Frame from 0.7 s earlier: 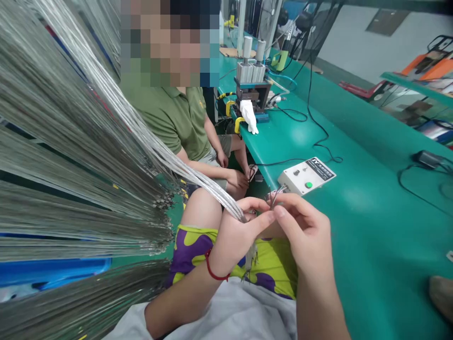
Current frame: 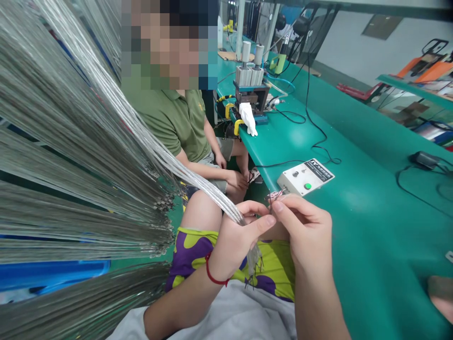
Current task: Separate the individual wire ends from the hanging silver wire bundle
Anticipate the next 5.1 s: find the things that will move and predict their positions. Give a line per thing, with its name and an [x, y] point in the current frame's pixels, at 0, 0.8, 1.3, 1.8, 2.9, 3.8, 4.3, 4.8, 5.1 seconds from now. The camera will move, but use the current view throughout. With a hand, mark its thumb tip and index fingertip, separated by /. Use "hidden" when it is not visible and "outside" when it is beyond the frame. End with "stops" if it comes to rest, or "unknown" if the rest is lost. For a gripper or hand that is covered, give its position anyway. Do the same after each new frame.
bundle of silver wires: [173, 166] [161, 155] [124, 159] [97, 150] [149, 179] [150, 177] [132, 184] [144, 160] [148, 164]
single silver wire: [270, 209] [256, 194] [194, 165] [181, 148] stops
single silver wire: hidden hidden hidden hidden [236, 238] [243, 218] [257, 215] [247, 201] [247, 207]
left hand: [275, 215]/[268, 217] [263, 201]/[260, 202] [194, 196]/[219, 210] [188, 200]/[214, 214] [221, 204]/[234, 213] [230, 223]/[233, 208] [222, 211]/[227, 202] [245, 206]/[249, 203] [252, 213]/[247, 213]
right hand: [274, 204]/[272, 207] [259, 197]/[256, 202] [221, 135]/[221, 142] [216, 136]/[215, 135] [236, 241]/[239, 245] [254, 227]/[246, 223] [250, 218]/[243, 210] [234, 214]/[243, 235] [259, 210]/[254, 217]

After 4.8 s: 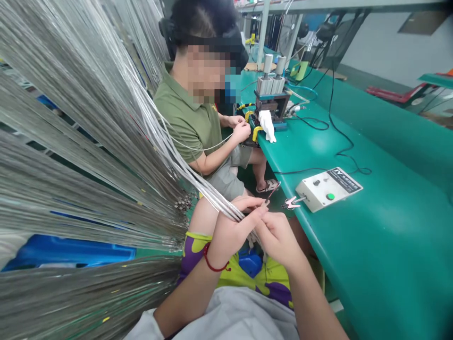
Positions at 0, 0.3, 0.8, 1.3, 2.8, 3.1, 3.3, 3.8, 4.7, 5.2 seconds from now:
bundle of silver wires: [177, 161] [180, 164] [182, 167] [184, 165] [144, 145] [145, 143] [145, 125] [161, 140] [182, 155] [186, 161]
single silver wire: [265, 204] [265, 210] [269, 216] [269, 213] [260, 220] [261, 217] [264, 211] [271, 213] [276, 217] [271, 211]
left hand: [263, 208]/[267, 206] [270, 216]/[265, 215] [273, 223]/[269, 218] [272, 216]/[270, 214] [256, 224]/[259, 228] [257, 217]/[260, 213] [264, 214]/[266, 218] [270, 215]/[278, 220] [273, 219]/[276, 229] [269, 218]/[271, 227]
right hand: [252, 215]/[259, 237] [277, 214]/[272, 220] [272, 214]/[271, 225] [270, 215]/[270, 213] [259, 223]/[256, 225] unknown

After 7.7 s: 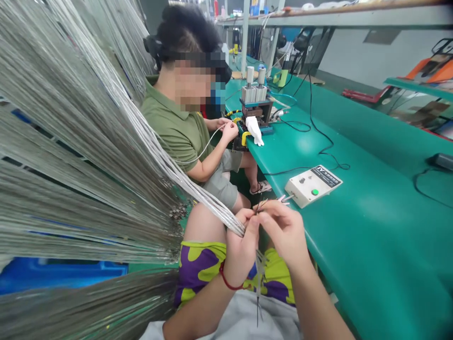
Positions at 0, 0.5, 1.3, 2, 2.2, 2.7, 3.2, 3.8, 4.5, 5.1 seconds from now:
bundle of silver wires: [173, 172] [177, 169] [178, 169] [177, 170] [179, 169] [180, 171] [182, 169] [167, 155] [155, 159] [156, 157]
single silver wire: [256, 213] [261, 212] [270, 215] [258, 212] [257, 209] [261, 217] [266, 223] [267, 229] [264, 222] [268, 227]
left hand: [256, 214]/[260, 222] [258, 214]/[261, 222] [268, 219]/[272, 230] [254, 215]/[261, 232] [254, 215]/[259, 235] [259, 215]/[262, 238] [263, 220]/[268, 241] [265, 227]/[267, 246] [259, 224]/[263, 241] [262, 229]/[268, 243]
right hand: [262, 209]/[258, 210] [263, 210]/[261, 213] [277, 208]/[274, 223] [285, 190]/[278, 198] [257, 210]/[258, 210] [267, 219]/[264, 220] [268, 222]/[266, 222] [270, 234]/[268, 234] [269, 214]/[269, 228] [277, 221]/[272, 228]

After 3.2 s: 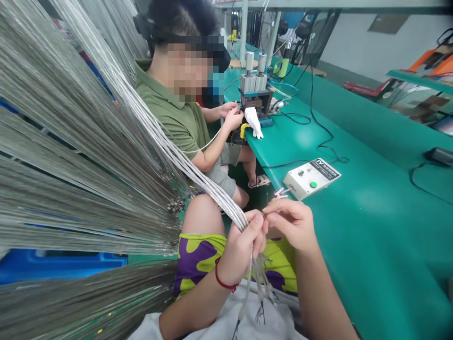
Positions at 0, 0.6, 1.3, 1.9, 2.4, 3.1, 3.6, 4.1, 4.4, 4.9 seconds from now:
bundle of silver wires: [178, 160] [162, 145] [150, 149] [151, 147] [149, 148] [172, 161] [180, 164] stops
single silver wire: [264, 215] [267, 220] [266, 215] [271, 221] [273, 227] [269, 200] [264, 200] [257, 200] [256, 200] [250, 198]
left hand: [262, 212]/[266, 233] [263, 218]/[265, 238] [258, 216]/[261, 233] [260, 221]/[266, 235] [259, 225]/[267, 235] [261, 208]/[264, 206] [262, 206]/[263, 213] [260, 206]/[258, 211] [258, 207]/[256, 211] [253, 204]/[252, 210]
right hand: [267, 214]/[264, 214] [268, 225]/[266, 226] [267, 206]/[267, 220] [275, 213]/[271, 220] [280, 208]/[277, 214] [267, 205]/[268, 201] [265, 204]/[265, 214] [263, 206]/[261, 210] [262, 204]/[261, 211] [257, 203]/[258, 206]

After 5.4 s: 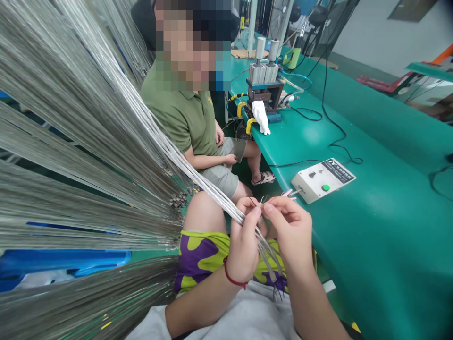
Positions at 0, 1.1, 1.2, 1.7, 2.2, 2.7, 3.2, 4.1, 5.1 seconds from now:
bundle of silver wires: [178, 162] [140, 162] [137, 162] [127, 156] [150, 155] [148, 151] [136, 143] [159, 162] [168, 167]
single silver wire: [260, 205] [227, 188] [227, 185] [204, 142] stops
single silver wire: hidden hidden hidden hidden [231, 237] [248, 217] [273, 216] [253, 205] [261, 213]
right hand: [265, 205]/[265, 207] [239, 170]/[237, 176] [237, 165]/[236, 171] [237, 168]/[237, 171] [233, 236]/[230, 241] [252, 221]/[244, 222] [283, 229]/[272, 218] [262, 212]/[260, 210] [264, 214]/[263, 218]

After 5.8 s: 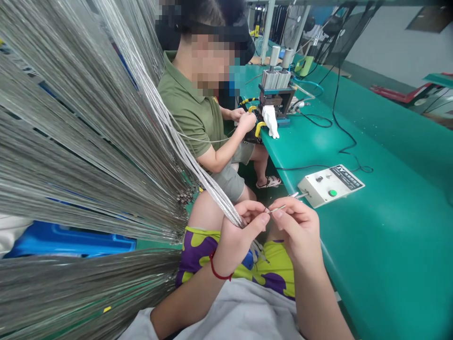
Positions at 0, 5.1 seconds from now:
bundle of silver wires: [185, 159] [190, 147]
single silver wire: [269, 211] [275, 195]
left hand: [268, 214]/[266, 212] [271, 200]/[265, 201]
right hand: [273, 209]/[270, 210] [282, 203]/[276, 203]

